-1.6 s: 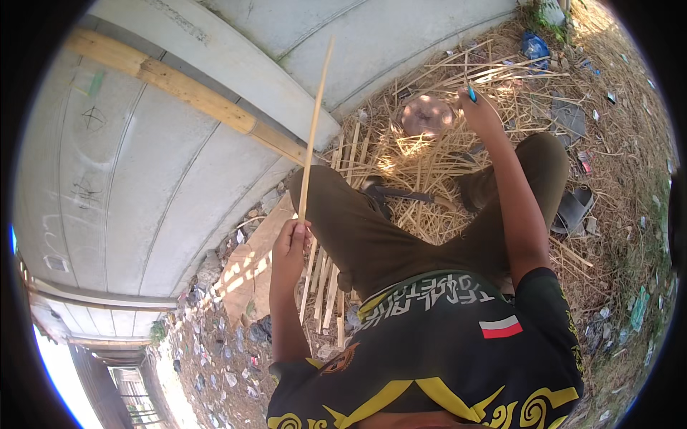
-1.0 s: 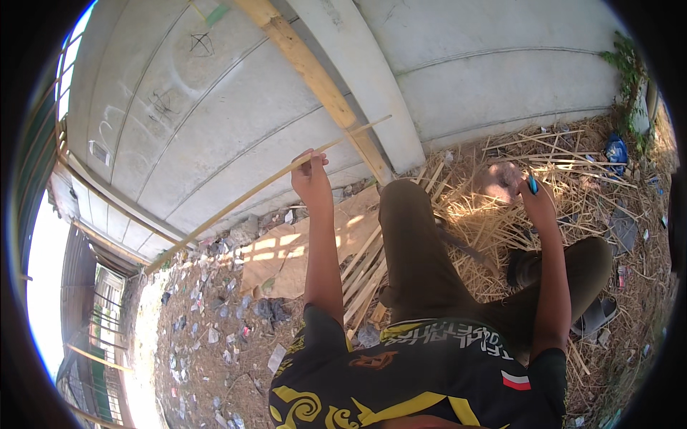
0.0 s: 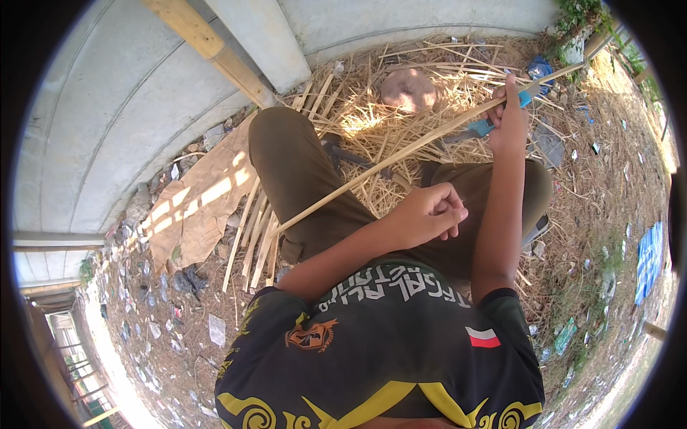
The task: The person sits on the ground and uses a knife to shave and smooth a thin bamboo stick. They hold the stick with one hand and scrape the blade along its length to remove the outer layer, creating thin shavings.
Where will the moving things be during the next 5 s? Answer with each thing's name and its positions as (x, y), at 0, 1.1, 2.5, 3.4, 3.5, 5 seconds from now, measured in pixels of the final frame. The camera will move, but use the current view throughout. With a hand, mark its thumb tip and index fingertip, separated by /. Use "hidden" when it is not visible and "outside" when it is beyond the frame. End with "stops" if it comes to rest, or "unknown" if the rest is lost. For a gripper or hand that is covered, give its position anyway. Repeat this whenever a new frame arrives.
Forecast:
thin bamboo stick: (429, 137) (335, 119) (350, 121) (360, 119) (355, 119) (308, 95)
blue utility cutter: (502, 113) (352, 168) (364, 135) (377, 136) (377, 140) (395, 211)
large dark-bladed knife: hidden (465, 136) (465, 136) (465, 136) (465, 136) (487, 145)
left hand: (463, 216)/(458, 209) (334, 195)/(342, 208) (343, 197)/(350, 214) (344, 190)/(351, 205) (340, 185)/(348, 199) (295, 158)/(308, 174)
right hand: (510, 77)/(499, 94) (351, 164)/(360, 161) (369, 120)/(371, 125) (367, 143)/(376, 144) (367, 147)/(377, 149) (462, 140)/(461, 144)

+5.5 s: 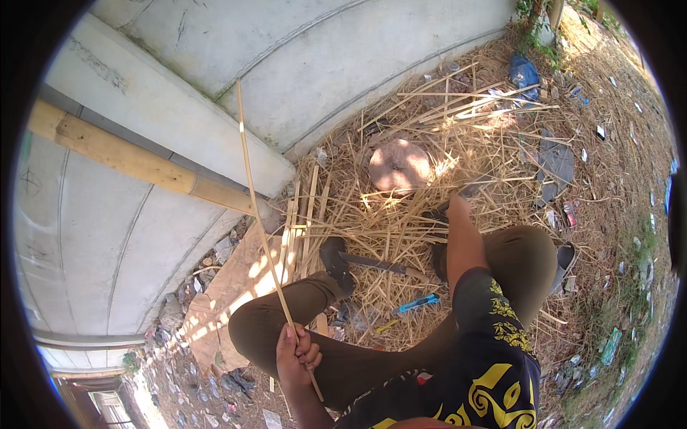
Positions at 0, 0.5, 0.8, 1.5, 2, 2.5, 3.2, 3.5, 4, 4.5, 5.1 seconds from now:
thin bamboo stick: (260, 223) (288, 258) (311, 277) (318, 272) (311, 275) (326, 271) (334, 263) (325, 268) (339, 265) (327, 271) (332, 286)
large dark-bladed knife: (468, 191) (372, 109) (334, 267) (325, 231) (340, 257) (325, 230) (324, 220) (318, 222) (328, 211) (317, 224) (315, 223)
left hand: (284, 327)/(300, 335) (304, 319)/(317, 327) (329, 321)/(338, 329) (328, 318)/(340, 328) (325, 320)/(336, 330) (336, 321)/(344, 331) (338, 323)/(345, 333) (336, 324)/(343, 333) (342, 324)/(348, 335) (339, 338)/(344, 349) (340, 362)/(345, 373)
right hand: (452, 192)/(453, 199) (364, 134)/(368, 138) (328, 294)/(344, 287) (368, 263)/(377, 252) (356, 282)/(366, 282) (371, 250)/(380, 243) (370, 249)/(381, 240) (355, 267)/(365, 266) (375, 233)/(386, 226) (369, 248)/(380, 238) (366, 258)/(374, 248)

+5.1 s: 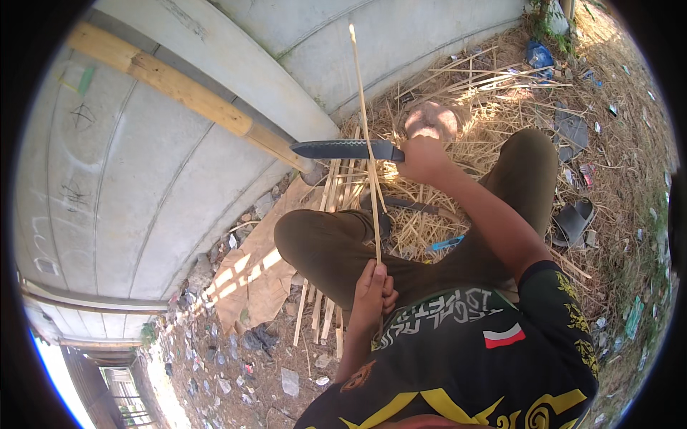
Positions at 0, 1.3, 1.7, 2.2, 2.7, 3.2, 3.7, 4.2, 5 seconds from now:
thin bamboo stick: (372, 182) (379, 201) (375, 193) (377, 199) (381, 204) (379, 193) (363, 158) (363, 173) (402, 174)
large dark-bladed knife: (356, 150) (375, 111) (387, 78) (352, 156) (393, 94) (502, 69) (452, 100) (422, 95) (411, 104)
left hand: (376, 263)/(380, 276) (371, 308)/(372, 320) (367, 335)/(369, 345) (373, 330)/(374, 342) (374, 330)/(375, 339) (374, 337)/(374, 344) (364, 264)/(366, 271) (368, 264)/(372, 270) (404, 247)/(404, 244)
right hand: (400, 173)/(407, 167) (413, 139)/(423, 139) (428, 102)/(433, 99) (401, 148)/(408, 143) (426, 122)/(431, 121) (478, 82)/(478, 89) (437, 110)/(439, 117) (418, 119)/(424, 129) (399, 123)/(414, 135)

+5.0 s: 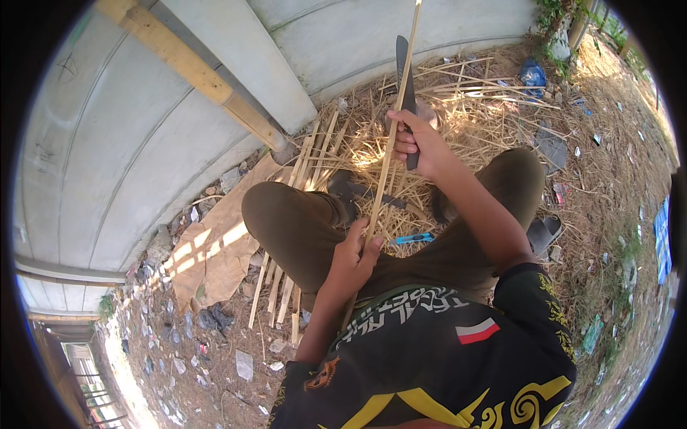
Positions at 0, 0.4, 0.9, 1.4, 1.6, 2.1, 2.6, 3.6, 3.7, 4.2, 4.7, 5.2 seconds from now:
thin bamboo stick: (386, 163) (353, 198) (329, 193) (324, 100) (341, 66) (348, 69) (365, 77) (341, 95) (335, 96) (333, 99) (332, 97) (326, 100)
large dark-bladed knife: (407, 97) (442, 127) (415, 111) (464, 66) (472, 67) (462, 90) (413, 124) (396, 124) (401, 117) (401, 110) (390, 121) (395, 106)
left hand: (378, 237)/(377, 234) (293, 195)/(339, 227) (311, 208)/(345, 193) (281, 68)/(311, 89) (306, 27)/(324, 68) (284, 71)/(337, 79) (300, 35)/(326, 57) (208, 80)/(272, 83) (202, 83)/(263, 85) (197, 85)/(259, 85) (202, 84)/(259, 85) (197, 92)/(252, 89)
right hand: (392, 112)/(405, 127) (427, 115)/(435, 124) (402, 118)/(418, 127) (439, 88)/(451, 103) (447, 90)/(460, 108) (446, 115)/(452, 127) (405, 153)/(410, 166) (396, 150)/(395, 161) (396, 148)/(396, 159) (397, 145)/(398, 150) (387, 148)/(392, 153) (392, 143)/(394, 149)

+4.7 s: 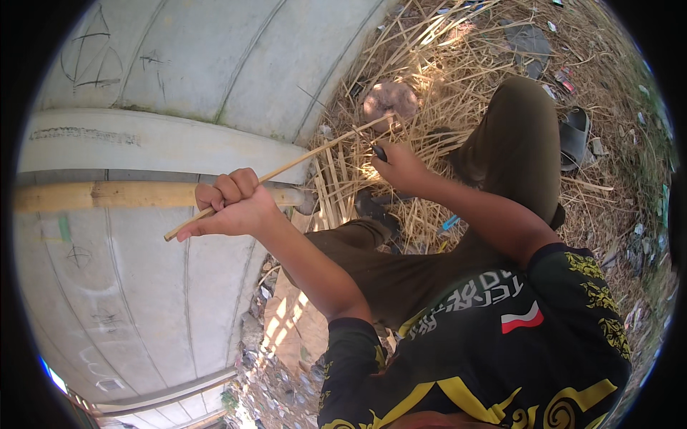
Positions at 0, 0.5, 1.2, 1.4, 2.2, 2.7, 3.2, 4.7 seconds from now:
thin bamboo stick: (279, 171) (280, 171) (291, 156) (285, 166) (287, 161) (306, 153) (299, 154) (281, 162)
large dark-bladed knife: (360, 133) (354, 117) (373, 114) (375, 70) (371, 116) (414, 66) (409, 78) (355, 95)
left hand: (174, 245)/(217, 206) (179, 245)/(218, 208) (177, 232)/(223, 190) (175, 236)/(221, 196) (185, 239)/(226, 192) (211, 256)/(264, 189) (224, 218)/(279, 168) (192, 226)/(231, 189)
right hand: (374, 160)/(382, 160) (375, 152)/(382, 154) (388, 139)/(395, 146) (385, 114)/(391, 118) (383, 141)/(390, 143) (402, 109)/(401, 116) (400, 109)/(404, 113) (376, 140)/(383, 135)

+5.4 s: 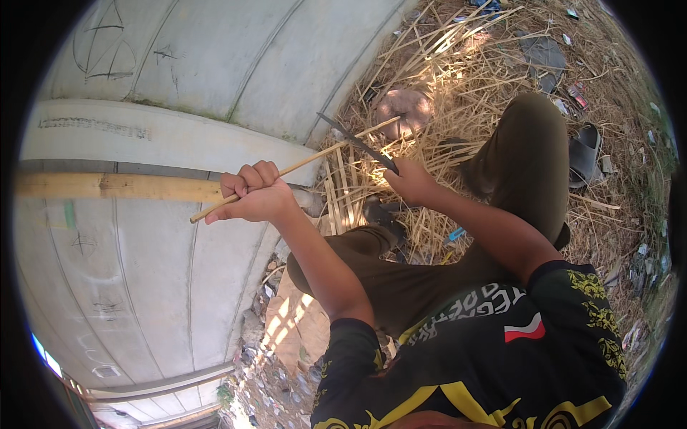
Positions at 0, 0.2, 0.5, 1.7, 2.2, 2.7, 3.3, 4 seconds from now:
thin bamboo stick: (294, 167) (296, 164) (295, 170) (309, 164) (300, 171) (306, 163) (282, 208) (273, 226)
large dark-bladed knife: (363, 146) (356, 140) (346, 156) (386, 138) (363, 153) (387, 144) (391, 145) (336, 169)
left hand: (201, 226)/(240, 193) (200, 226)/(241, 191) (200, 229)/(242, 194) (210, 236)/(247, 194) (206, 238)/(241, 199) (200, 233)/(249, 197) (179, 359)/(210, 310) (192, 393)/(206, 352)
right hand: (389, 174)/(395, 173) (385, 171)/(393, 169) (379, 171)/(392, 175) (399, 160)/(410, 175) (386, 169)/(399, 179) (396, 165)/(408, 178) (396, 161)/(406, 175) (372, 185)/(383, 181)

